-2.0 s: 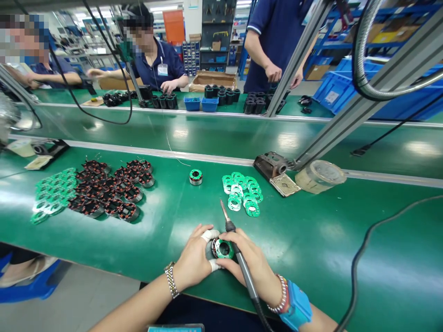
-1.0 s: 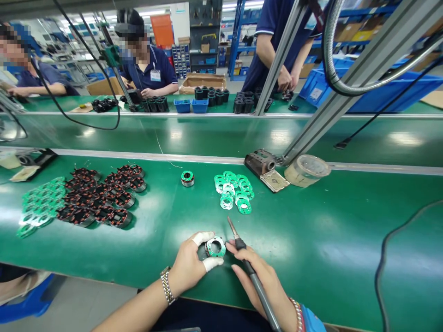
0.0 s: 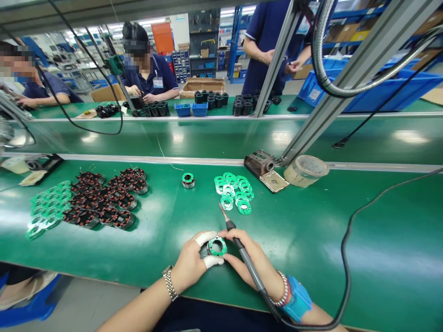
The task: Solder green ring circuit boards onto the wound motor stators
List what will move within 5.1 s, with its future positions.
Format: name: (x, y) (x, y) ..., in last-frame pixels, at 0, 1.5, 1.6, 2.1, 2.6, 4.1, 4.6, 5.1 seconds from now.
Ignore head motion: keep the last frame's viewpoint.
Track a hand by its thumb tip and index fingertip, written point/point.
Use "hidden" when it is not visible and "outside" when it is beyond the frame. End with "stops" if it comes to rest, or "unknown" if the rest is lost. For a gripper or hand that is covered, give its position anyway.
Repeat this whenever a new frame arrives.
soldering iron: (244, 254) (253, 270) (257, 274) (269, 280) (270, 278) (249, 270) (261, 279) (259, 272)
left hand: (220, 256)/(218, 235) (215, 242)/(208, 246) (215, 242)/(208, 246) (214, 243)/(208, 246) (213, 243)/(207, 246) (209, 249)/(204, 253) stops
right hand: (229, 253)/(224, 237) (236, 257)/(230, 258) (240, 262)/(232, 256) (246, 265)/(234, 262) (249, 263)/(238, 259) (232, 254)/(224, 255) (240, 265)/(227, 264) (240, 260)/(228, 254)

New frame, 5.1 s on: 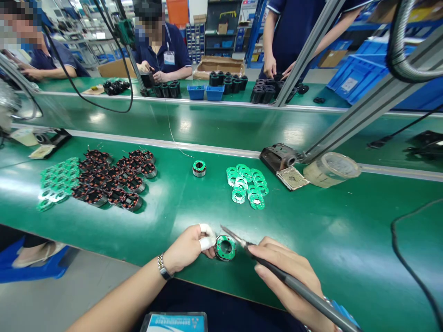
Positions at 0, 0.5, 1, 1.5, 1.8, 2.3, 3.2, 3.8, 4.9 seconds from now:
soldering iron: (282, 276) (249, 262) (245, 265) (265, 268) (276, 286) (279, 294) (239, 260) (238, 257) (247, 257)
left hand: (219, 240)/(213, 243) (215, 252)/(213, 249) (224, 247)/(215, 246) (219, 241)/(212, 245) (216, 243)/(211, 248) (215, 243)/(212, 251) (207, 245)/(213, 239) (210, 244)/(212, 248) (211, 238)/(214, 240)
right hand: (258, 259)/(246, 252) (233, 254)/(224, 240) (230, 252)/(222, 246) (245, 252)/(237, 251) (258, 267)/(246, 261) (258, 274)/(243, 270) (227, 258)/(220, 242) (228, 257)/(220, 242) (232, 254)/(228, 238)

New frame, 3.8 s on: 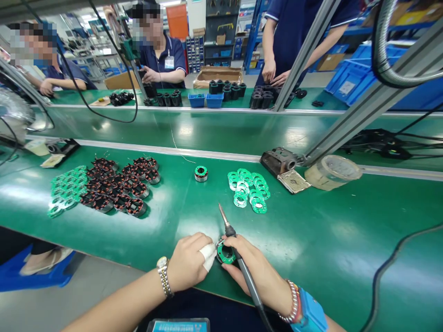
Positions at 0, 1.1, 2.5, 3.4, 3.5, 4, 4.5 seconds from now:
soldering iron: (241, 261) (250, 261) (253, 265) (252, 264) (252, 264) (249, 261) (303, 231)
wound stator with green ring board: (226, 252) (228, 253) (227, 256) (227, 256) (227, 255) (225, 252) (199, 185)
left hand: (212, 249)/(215, 253) (214, 243)/(217, 245) (214, 249)/(218, 250) (221, 250)/(215, 258) (222, 249)/(215, 256) (221, 264)/(225, 242) (205, 192)/(208, 165)
right hand: (231, 261)/(222, 246) (234, 259)/(230, 242) (236, 263)/(232, 244) (236, 263)/(231, 245) (236, 262)/(231, 245) (230, 258)/(229, 239) (278, 222)/(286, 206)

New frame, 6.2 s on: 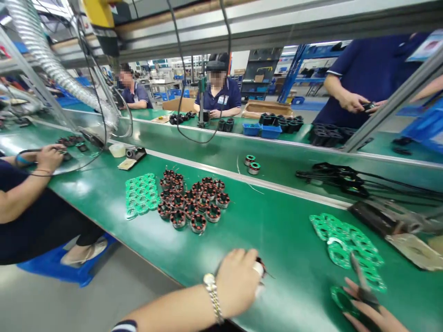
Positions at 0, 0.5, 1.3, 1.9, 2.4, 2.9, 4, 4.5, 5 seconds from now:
soldering iron: (370, 302) (393, 327) outside outside outside outside outside outside outside
copper-wound motor stator: (257, 270) (251, 270) outside (310, 316) outside (325, 327) stops
green ring circuit board: (344, 299) (348, 307) (357, 324) (326, 309) (341, 319) (344, 322) stops
left hand: (256, 282)/(253, 268) (236, 293)/(228, 242) outside/(328, 308) (305, 324)/(316, 298) outside/(347, 320) outside/(332, 310) (320, 331)/(340, 312) stops

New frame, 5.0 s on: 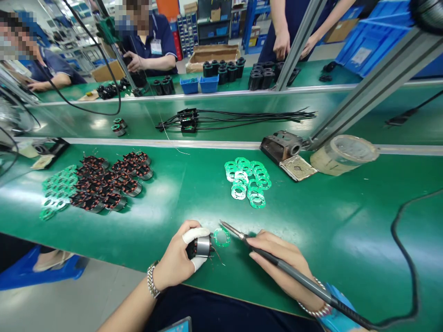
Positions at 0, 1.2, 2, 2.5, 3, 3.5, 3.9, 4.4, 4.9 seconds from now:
soldering iron: (281, 265) (264, 250) (253, 237) (258, 240) (236, 244) (234, 246) (230, 250) (230, 248) (259, 250)
copper-wound motor stator: (201, 247) (213, 241) (213, 241) (216, 239) (212, 239) (210, 240) (210, 238) (212, 240) (213, 244)
green ring circuit board: (221, 238) (235, 233) (234, 239) (235, 231) (218, 240) (217, 242) (215, 240) stops
left hand: (202, 250)/(211, 233) (218, 254)/(226, 248) (215, 257)/(216, 224) (207, 254)/(199, 208) (219, 254)/(219, 225) (218, 254)/(219, 225) (216, 252)/(217, 225) (214, 249)/(215, 223) (191, 243)/(200, 223)
right hand: (254, 249)/(245, 242) (236, 243)/(237, 225) (236, 248)/(240, 230) (231, 237)/(236, 215) (214, 251)/(213, 227) (210, 251)/(210, 230) (212, 244)/(207, 231) (210, 244)/(206, 228) (235, 243)/(234, 228)

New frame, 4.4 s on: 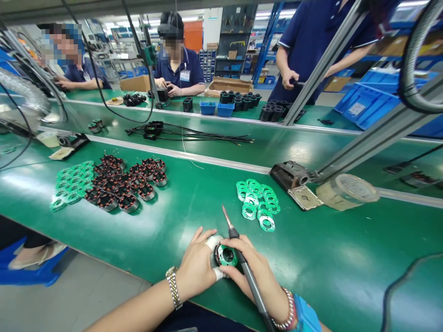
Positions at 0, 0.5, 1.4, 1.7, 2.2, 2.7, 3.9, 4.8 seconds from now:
soldering iron: (245, 266) (274, 272) (265, 277) (242, 268) (249, 268) (250, 262) (283, 289) (285, 282)
left hand: (223, 266)/(226, 239) (203, 256)/(213, 237) (226, 273)/(224, 237) (208, 253)/(214, 245) (230, 252)/(220, 252) (229, 251)/(221, 250) (225, 246)/(217, 247) (225, 245)/(216, 246)
right hand: (224, 259)/(222, 242) (250, 261)/(249, 246) (247, 271)/(245, 253) (231, 268)/(227, 246) (237, 255)/(226, 243) (235, 247)/(231, 237) (263, 272)/(251, 264) (259, 263)/(249, 256)

